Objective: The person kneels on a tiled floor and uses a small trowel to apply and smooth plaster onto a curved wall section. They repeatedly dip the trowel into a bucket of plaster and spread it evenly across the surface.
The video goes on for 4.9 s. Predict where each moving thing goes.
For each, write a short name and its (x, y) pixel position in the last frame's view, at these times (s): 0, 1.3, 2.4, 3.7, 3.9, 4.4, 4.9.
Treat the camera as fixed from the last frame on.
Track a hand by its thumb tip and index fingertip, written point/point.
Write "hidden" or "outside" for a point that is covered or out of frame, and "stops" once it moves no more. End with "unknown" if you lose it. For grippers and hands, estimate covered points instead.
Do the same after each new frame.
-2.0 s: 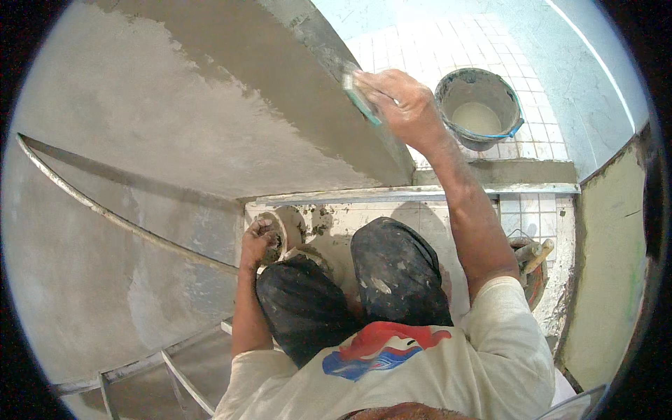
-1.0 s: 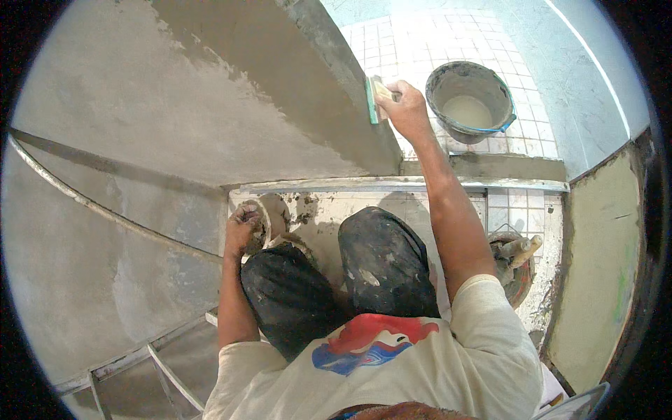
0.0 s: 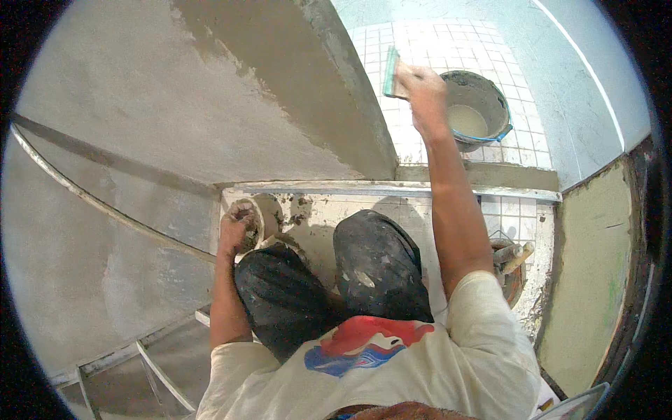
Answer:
green sponge float trowel with wooden handle: (395, 73) (317, 79) (281, 116) (367, 66) (342, 68) (383, 101) (341, 96)
right hand: (398, 72)/(401, 68) (328, 111)/(327, 90) (305, 128)/(304, 107) (363, 56)/(377, 59) (353, 61)/(365, 62) (386, 94)/(393, 98) (352, 126)/(351, 107)

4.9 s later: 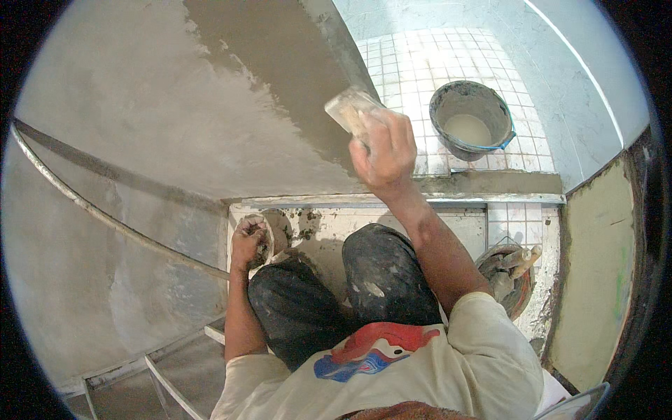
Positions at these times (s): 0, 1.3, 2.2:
green sponge float trowel with wooden handle: (352, 111) (354, 125) (333, 111)
right hand: (362, 141)/(363, 122) (360, 154)/(360, 141) (348, 142)/(343, 124)

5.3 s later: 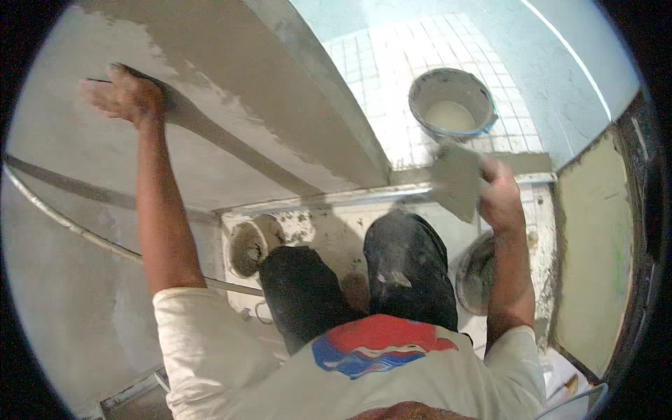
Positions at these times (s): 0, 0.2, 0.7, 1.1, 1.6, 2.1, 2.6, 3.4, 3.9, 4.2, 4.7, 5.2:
green sponge float trowel with wooden handle: (457, 181) (331, 79) (305, 56) (303, 62) (321, 51) (291, 49) (314, 66) (308, 50) (253, 11) outside (243, 1) (347, 68)
left hand: (118, 68)/(84, 85) (106, 75)/(73, 93) (105, 76)/(74, 91) (106, 77)/(75, 91) (104, 78)/(73, 94) (105, 78)/(74, 95) (105, 78)/(74, 94) (107, 75)/(76, 90) (107, 76)/(73, 95) (109, 77)/(75, 95) (111, 73)/(76, 91) (113, 68)/(78, 86)
right hand: (462, 183)/(453, 159) (348, 79)/(326, 52) (327, 51)/(300, 32) (324, 63)/(301, 46) (333, 46)/(309, 35) (314, 44)/(284, 26) (329, 66)/(308, 49) (314, 45)/(318, 34) outside outside outside (345, 62)/(352, 58)

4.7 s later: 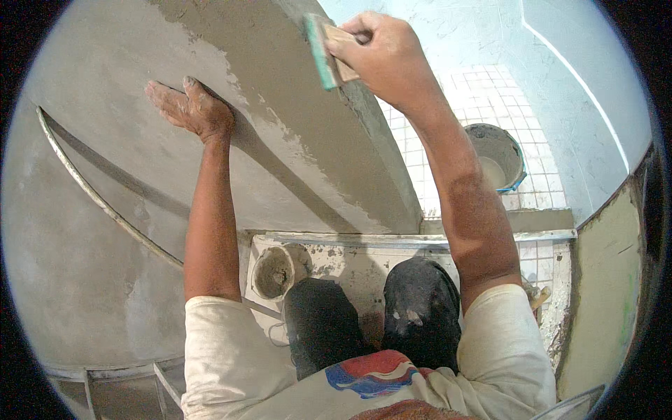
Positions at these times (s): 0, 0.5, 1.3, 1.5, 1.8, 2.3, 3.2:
green sponge float trowel with wooden handle: (327, 51) (404, 124) (328, 111) (310, 153) (301, 86) (375, 91) (329, 42)
right hand: (332, 45)/(344, 38) (403, 119)/(409, 115) (341, 140)/(340, 117) (328, 173)/(321, 153) (312, 116)/(314, 104) (386, 93)/(379, 60) (334, 32)/(325, 18)

